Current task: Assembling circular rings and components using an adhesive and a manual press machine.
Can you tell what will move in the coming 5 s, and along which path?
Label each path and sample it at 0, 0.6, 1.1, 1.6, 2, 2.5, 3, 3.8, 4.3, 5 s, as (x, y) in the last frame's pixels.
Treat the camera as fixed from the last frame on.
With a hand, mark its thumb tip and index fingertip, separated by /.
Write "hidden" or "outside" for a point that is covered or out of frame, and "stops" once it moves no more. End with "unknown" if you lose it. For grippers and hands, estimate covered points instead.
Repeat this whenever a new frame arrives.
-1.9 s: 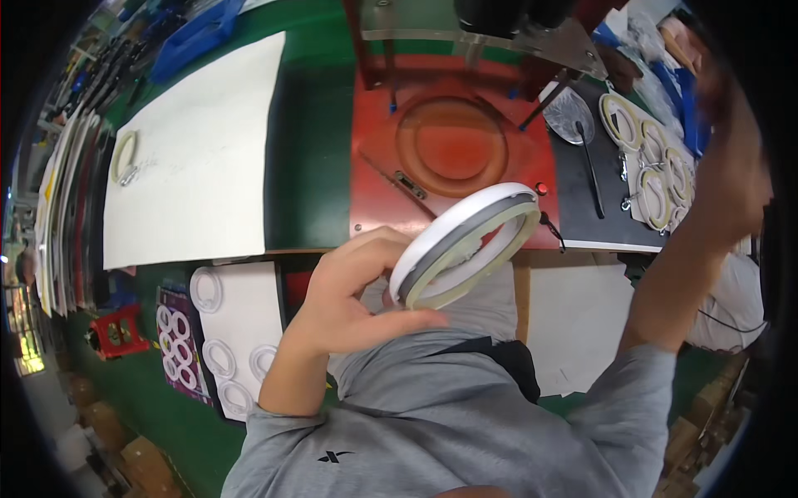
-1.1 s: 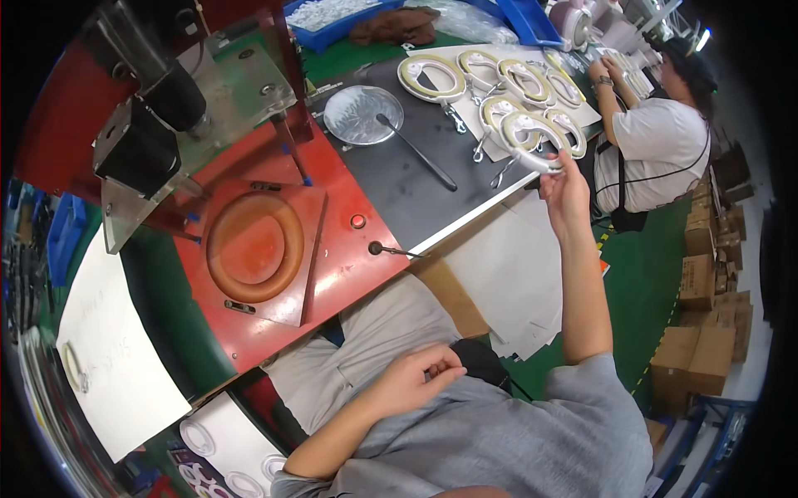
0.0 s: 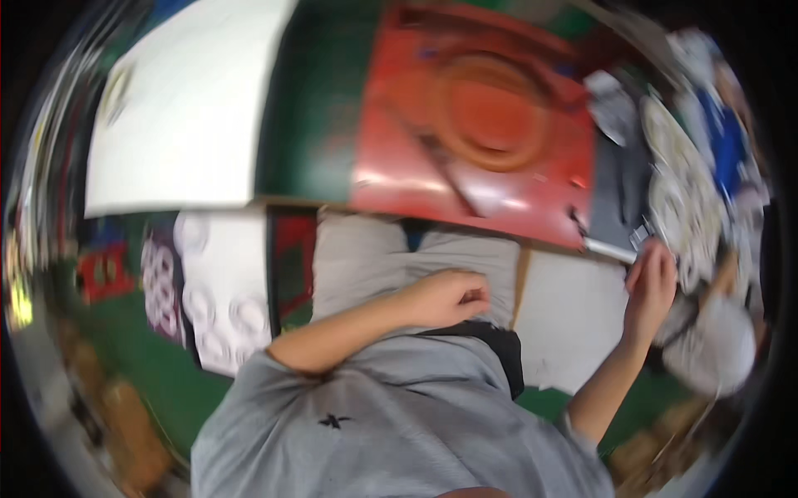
white plastic ring shell: (191, 232) (191, 232) (191, 232) (223, 239) (263, 296) (502, 111) stops
beige toothed ring with grey strap: (117, 91) (117, 91) (117, 91) (117, 91) (117, 91) (117, 91) (123, 89) (145, 93) (108, 105) (421, 300)
large white paper sheet: (185, 112) (185, 112) (185, 112) (185, 112) (185, 112) (185, 112) (185, 112) (160, 116) (251, 112) (577, 358)
left hand: (485, 309)/(481, 302) (178, 234)/(183, 232) (246, 259)/(226, 253) (240, 248)/(229, 241) (242, 308)/(247, 283) (157, 89)/(132, 93) (128, 99)/(121, 103) (127, 111)/(122, 110) (95, 117)/(93, 109) (416, 211)/(426, 174)
right hand: (660, 248)/(645, 242) (401, 274)/(394, 267) (414, 275)/(408, 271) (401, 282)/(397, 280) (365, 302)/(354, 230) (513, 173)/(500, 130) (438, 231)/(432, 191) (219, 92)/(231, 82) (460, 220)/(459, 173) (545, 452)/(547, 444)

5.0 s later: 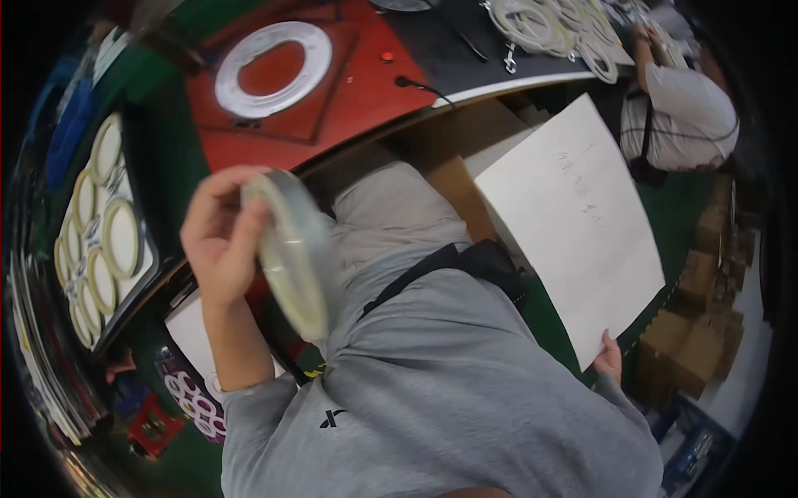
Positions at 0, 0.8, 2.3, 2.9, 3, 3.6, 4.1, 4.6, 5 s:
beige toothed ring with grey strap: (293, 255) (388, 224) (402, 172) (362, 147) (347, 140) (339, 145) stops
large white paper sheet: (574, 224) (512, 169) stops
black glue brush: (459, 32) (459, 32) (459, 32) (459, 32) (459, 32) outside (433, 5) outside outside
left hand: (257, 197)/(248, 168) (347, 225)/(337, 200) (353, 225)/(352, 192) (321, 216)/(306, 181) (306, 204)/(294, 169) (296, 201)/(289, 169) stops
right hand: (609, 326)/(606, 317) (468, 183)/(455, 183) (450, 202)/(478, 155) (452, 56)/(429, 58) (457, 26)/(456, 25) (446, 9)/(450, 6) (457, 13)/(459, 13) (461, 15)/(462, 15) (469, 10)/(471, 9)

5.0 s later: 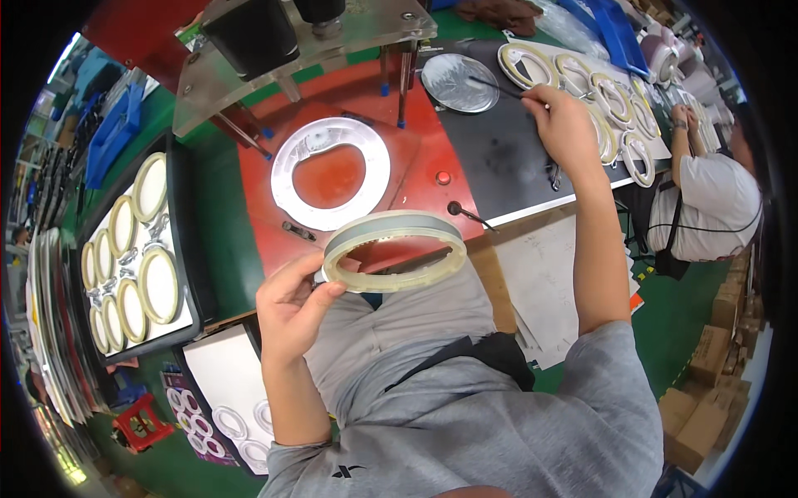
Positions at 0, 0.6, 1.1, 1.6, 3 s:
beige toothed ring with grey strap: (394, 251) (388, 253) (413, 315) (408, 337) (402, 351)
black glue brush: (501, 87) (506, 96) (463, 200) (369, 265) hidden
left hand: (341, 287)/(336, 254) (335, 290)/(330, 257) (295, 306)/(292, 272) (276, 332)/(264, 303) (319, 331)/(307, 303)
right hand: (525, 104)/(526, 101) (528, 108)/(518, 111) (526, 219)/(503, 195) (480, 256)/(444, 239) (516, 133)/(516, 121)

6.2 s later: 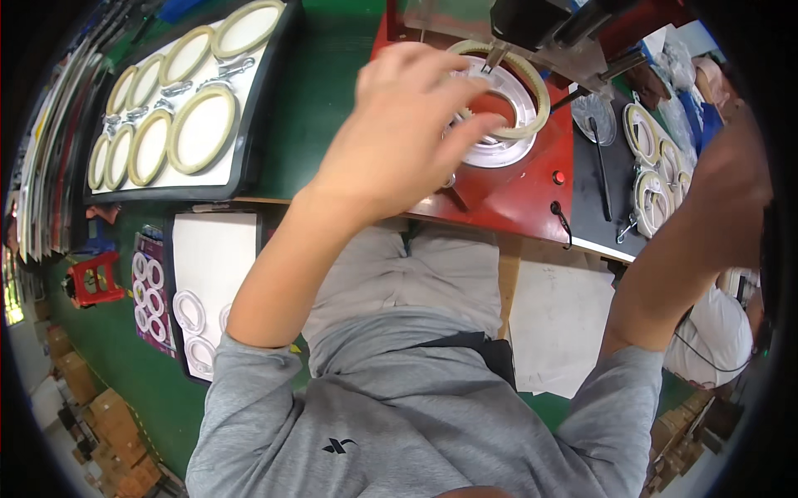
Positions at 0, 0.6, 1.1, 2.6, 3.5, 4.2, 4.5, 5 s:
beige toothed ring with grey strap: (496, 90) (495, 95) (495, 95) (481, 88) (477, 86) (488, 98) (480, 110) (482, 110)
left hand: (473, 116)/(470, 86) (357, 126)/(359, 110) (353, 126)/(355, 112) (448, 135)/(459, 125) (422, 150)/(438, 136) (413, 176)/(445, 143) (413, 172)/(436, 135) (447, 106)/(435, 82)

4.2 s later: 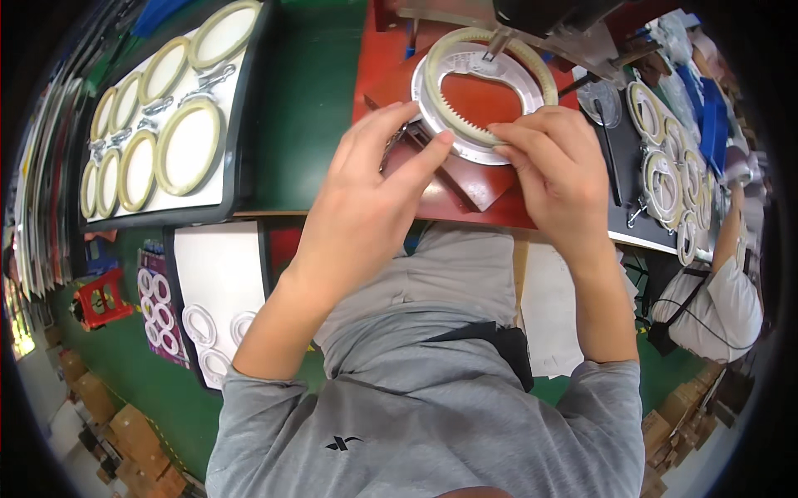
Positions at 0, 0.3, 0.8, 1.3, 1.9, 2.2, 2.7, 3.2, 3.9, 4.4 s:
white plastic ring shell: (476, 102) (476, 102) (476, 102) (476, 102) (476, 102) (483, 97) (453, 95) (463, 149) (702, 266) (698, 254)
beige toothed ring with grey strap: (490, 87) (485, 99) (486, 100) (480, 102) (466, 102) (484, 97) (443, 93) (440, 142) (713, 275) (704, 261)
left hand: (417, 178)/(449, 141) (417, 174)/(439, 134) (448, 101)/(433, 75) (436, 93)/(444, 74) (442, 101)/(433, 79) (447, 82)/(422, 52) (413, 75)/(390, 67) (400, 171)/(399, 127) (526, 334)/(523, 330) (505, 370)/(508, 368)
right hand: (509, 151)/(507, 131) (493, 157)/(493, 138) (492, 158)/(490, 139) (503, 109)/(518, 66) (489, 110)/(514, 66) unknown

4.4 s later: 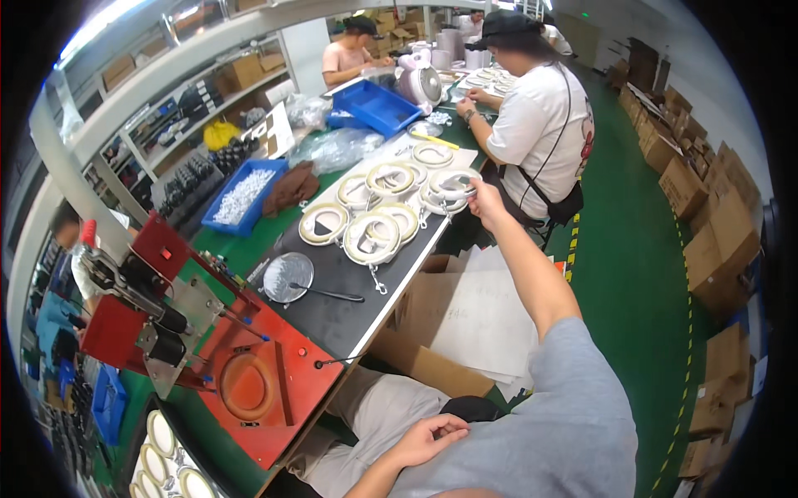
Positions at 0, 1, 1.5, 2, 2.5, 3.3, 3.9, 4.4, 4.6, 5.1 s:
white plastic ring shell: (455, 184) (463, 178) (460, 167) (455, 165) (449, 169) stops
beige toothed ring with grey strap: (455, 184) (452, 178) (452, 168) stops
white plastic ring shell: hidden hidden hidden hidden hidden hidden hidden outside (242, 431) (243, 380)
left hand: (463, 434)/(467, 429) (449, 419)/(461, 414) (448, 409)/(459, 404) (451, 403)/(462, 400) (456, 398)/(466, 395) (313, 481)/(315, 477) outside outside (243, 455)/(233, 444) (257, 415)/(252, 392)
right hand: (470, 179)/(466, 190) (491, 173)/(485, 182) (493, 159)/(493, 169) (487, 158)/(485, 176) (515, 174)/(502, 186) (368, 408)/(377, 413) (345, 449)/(355, 445) (332, 451)/(344, 448) (339, 453)/(350, 450) (341, 452)/(353, 449)

